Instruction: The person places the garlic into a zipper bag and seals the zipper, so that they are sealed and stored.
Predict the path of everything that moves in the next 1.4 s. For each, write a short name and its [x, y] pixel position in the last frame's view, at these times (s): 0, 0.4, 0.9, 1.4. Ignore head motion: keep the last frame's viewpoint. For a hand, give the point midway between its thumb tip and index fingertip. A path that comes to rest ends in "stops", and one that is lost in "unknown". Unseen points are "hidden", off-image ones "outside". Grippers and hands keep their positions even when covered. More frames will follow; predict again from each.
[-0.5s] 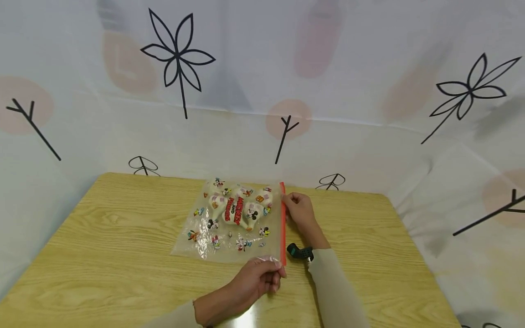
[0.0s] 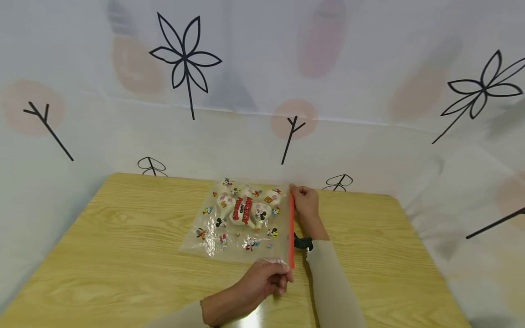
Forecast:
right hand: [299, 191] [299, 193] [297, 221] [300, 243]

